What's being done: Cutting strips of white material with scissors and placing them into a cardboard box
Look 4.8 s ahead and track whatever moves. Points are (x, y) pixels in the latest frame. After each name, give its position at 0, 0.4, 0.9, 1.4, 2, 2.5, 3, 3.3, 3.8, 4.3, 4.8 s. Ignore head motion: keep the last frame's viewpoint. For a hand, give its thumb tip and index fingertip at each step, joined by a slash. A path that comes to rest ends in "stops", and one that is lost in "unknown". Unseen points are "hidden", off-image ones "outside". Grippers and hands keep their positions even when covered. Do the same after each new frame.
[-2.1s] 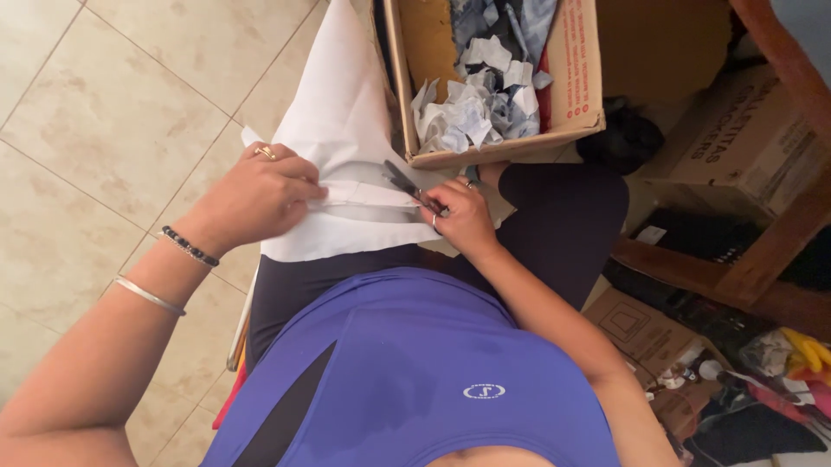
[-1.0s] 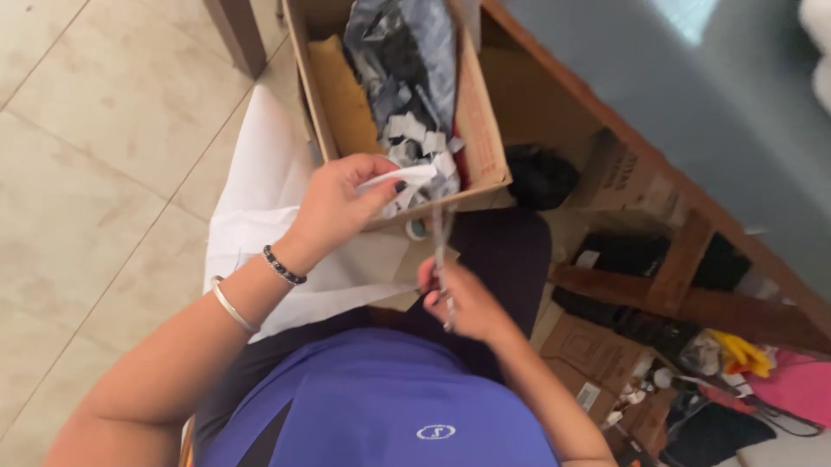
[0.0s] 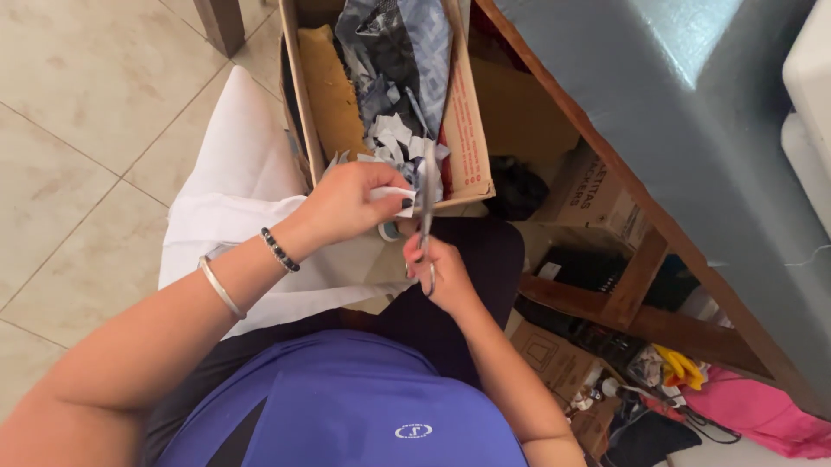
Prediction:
metal scissors: (427, 214) (478, 190) (503, 199) (415, 237) (418, 220) (404, 227) (417, 218) (464, 191) (443, 217) (405, 222) (402, 230)
folded white fabric strip: (390, 193) (406, 206) (403, 223) (398, 197) (389, 194) (389, 193) (383, 196) (399, 210) (398, 186) (380, 192) (380, 205)
left hand: (403, 202)/(408, 196) (411, 213)/(429, 190) (380, 224)/(384, 224) (387, 202)/(386, 195) (380, 198)/(377, 195) (392, 199)/(391, 196) (393, 200)/(396, 193) (408, 217)/(416, 197) (375, 197)/(377, 195) (376, 202)/(373, 198) (377, 211)/(376, 208)
right hand: (407, 251)/(404, 254) (415, 217)/(419, 211) (434, 219)/(438, 214) (399, 283)/(396, 278) (402, 255)/(402, 265) (389, 265)/(393, 273) (401, 252)/(399, 256) (403, 225)/(407, 221) (428, 244)/(414, 254) (393, 263)/(394, 270) (394, 264)/(391, 273)

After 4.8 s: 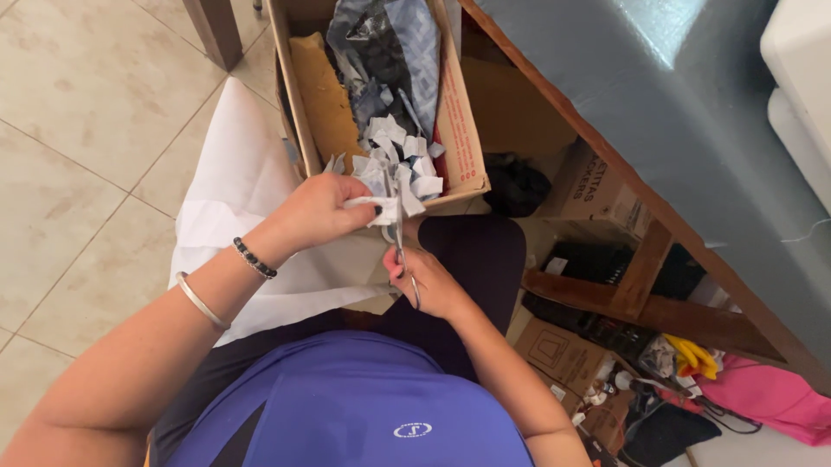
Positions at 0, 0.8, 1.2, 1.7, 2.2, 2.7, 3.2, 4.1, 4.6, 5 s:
metal scissors: (399, 230) (397, 233) (394, 235) (391, 230) (389, 234) (449, 199) (434, 232) (395, 229) (401, 220) (460, 197)
folded white fabric strip: (375, 206) (379, 196) (376, 199) (375, 214) (369, 214) (397, 227) (385, 197) (370, 205) (376, 207) (397, 218)
left hand: (373, 212)/(372, 210) (378, 204)/(375, 206) (379, 211)/(382, 210) (379, 224)/(379, 221) (376, 220)/(372, 223) (394, 228)/(400, 209) (363, 203)/(369, 200) (382, 201)/(385, 199) (387, 209)/(388, 198) (383, 226)/(392, 213)
right hand: (391, 263)/(390, 273) (384, 265)/(388, 272) (379, 268)/(385, 275) (377, 265)/(387, 269) (378, 266)/(388, 276) (399, 236)/(410, 230) (409, 268)/(417, 272) (382, 269)/(388, 276) (390, 255)/(396, 269) (409, 227)/(413, 233)

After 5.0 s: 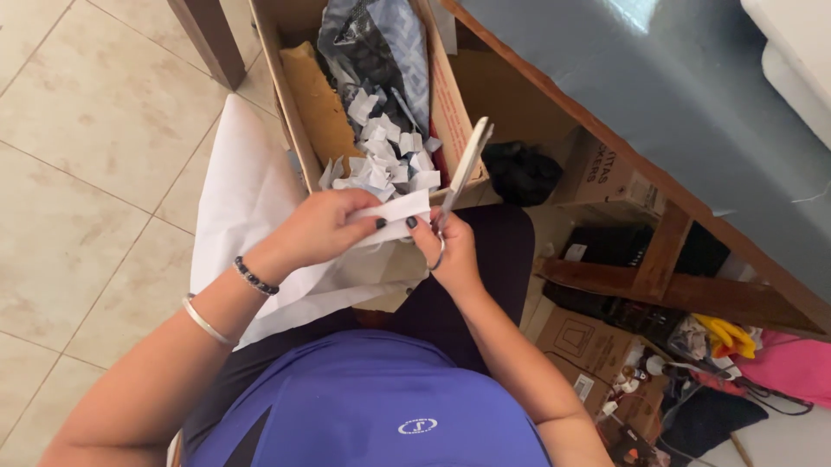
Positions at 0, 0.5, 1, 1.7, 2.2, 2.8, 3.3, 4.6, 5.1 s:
metal scissors: (456, 188) (397, 240) (396, 231) (391, 223) (389, 224) (390, 217) (433, 188) (418, 238) (390, 238)
folded white fabric strip: (393, 214) (383, 207) (380, 202) (364, 201) (363, 202) (365, 204) (391, 216) (284, 261) (262, 273)
left hand: (378, 222)/(387, 209) (376, 205)/(374, 197) (373, 200)/(377, 194) (373, 200)/(375, 194) (372, 201)/(373, 195) (373, 200)/(377, 194) (379, 212)/(393, 196) (187, 262)/(198, 241) (162, 278)/(182, 261)
right hand: (407, 222)/(412, 228) (385, 277)/(388, 280) (388, 264)/(392, 273) (382, 260)/(391, 265) (383, 262)/(394, 275) (384, 249)/(390, 257) (394, 232)/(400, 223) (376, 269)/(381, 251) (351, 271)/(355, 251)

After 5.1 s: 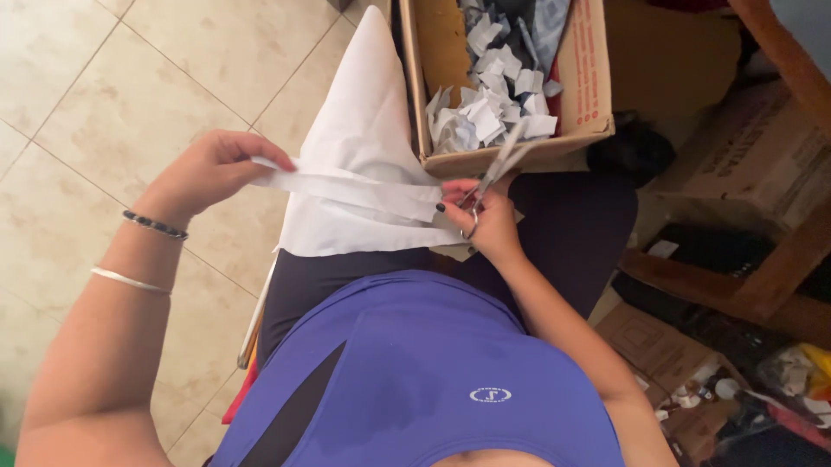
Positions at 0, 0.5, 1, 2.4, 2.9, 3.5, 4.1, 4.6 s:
metal scissors: (486, 182) (438, 199) (455, 195) (547, 184) (516, 168) (513, 164) (540, 144) (591, 132)
folded white fabric strip: (357, 189) (343, 188) (396, 201) (509, 105) (503, 120) (493, 130) (499, 138) (501, 152)
left hand: (272, 172)/(291, 160) (244, 177)/(265, 189) (382, 194)/(394, 178) (493, 116)/(496, 123) (506, 128)/(505, 129) (507, 138)/(507, 139) (507, 145)/(508, 138) (481, 145)/(483, 148)
right hand: (438, 208)/(446, 189) (437, 212)/(438, 214) (440, 204)/(442, 194) (514, 210)/(518, 206) (495, 203)/(494, 217) (497, 197)/(495, 207) (510, 178)/(507, 187) (528, 165)/(525, 168)

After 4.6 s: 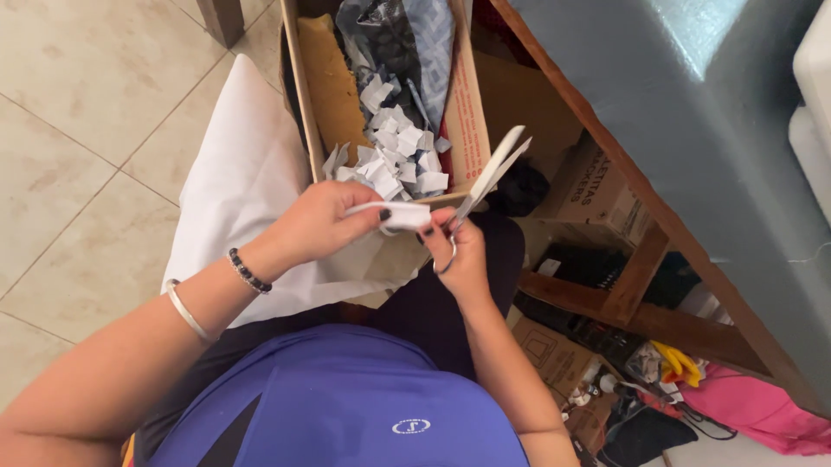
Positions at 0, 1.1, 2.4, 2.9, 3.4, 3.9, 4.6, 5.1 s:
metal scissors: (476, 195) (399, 223) (399, 232) (398, 227) (439, 209) (430, 229) (397, 229) (393, 230)
folded white fabric strip: (400, 215) (385, 196) (386, 201) (375, 197) (389, 217) (393, 210) (380, 208) (372, 200)
left hand: (379, 213)/(382, 214) (390, 204)/(393, 200) (386, 205)/(384, 201) (390, 204)/(390, 200) (395, 222)/(396, 211) (377, 214)/(380, 212) (389, 210)/(390, 206) (386, 203)/(388, 201)
right hand: (425, 226)/(424, 227) (387, 259)/(389, 265) (382, 269)/(384, 273) (383, 264)/(385, 274) (402, 243)/(406, 244) (412, 252)/(402, 255) (380, 265)/(385, 273) (380, 268)/(385, 276)

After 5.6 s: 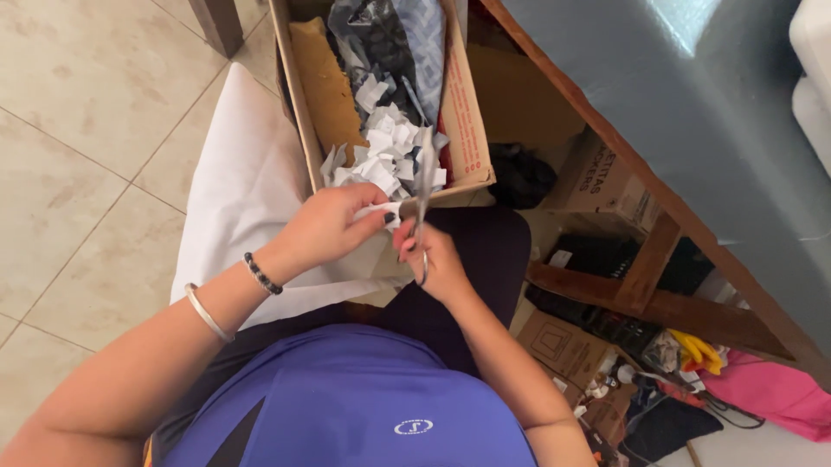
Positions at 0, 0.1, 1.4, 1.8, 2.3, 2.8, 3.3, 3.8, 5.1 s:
metal scissors: (422, 205) (436, 198) (397, 223) (394, 239) (396, 237) (397, 227) (398, 219) (393, 234) (391, 231)
folded white fabric strip: (382, 211) (386, 219) (371, 200) (379, 195) (375, 195) (372, 196) (371, 192) (369, 197) (366, 180)
left hand: (385, 216)/(387, 210) (387, 225)/(386, 214) (381, 202)/(381, 201) (372, 193)/(377, 194) (378, 199)/(381, 197) (382, 200)/(386, 196) (373, 195)/(383, 190) (379, 206)/(374, 187) (369, 181)/(368, 170)
right hand: (396, 242)/(396, 245) (405, 231)/(400, 227) (388, 264)/(391, 274) (380, 274)/(387, 273) (380, 275)/(388, 275) (383, 262)/(388, 269) (387, 254)/(390, 265) (377, 267)/(385, 272) (381, 265)/(382, 269)

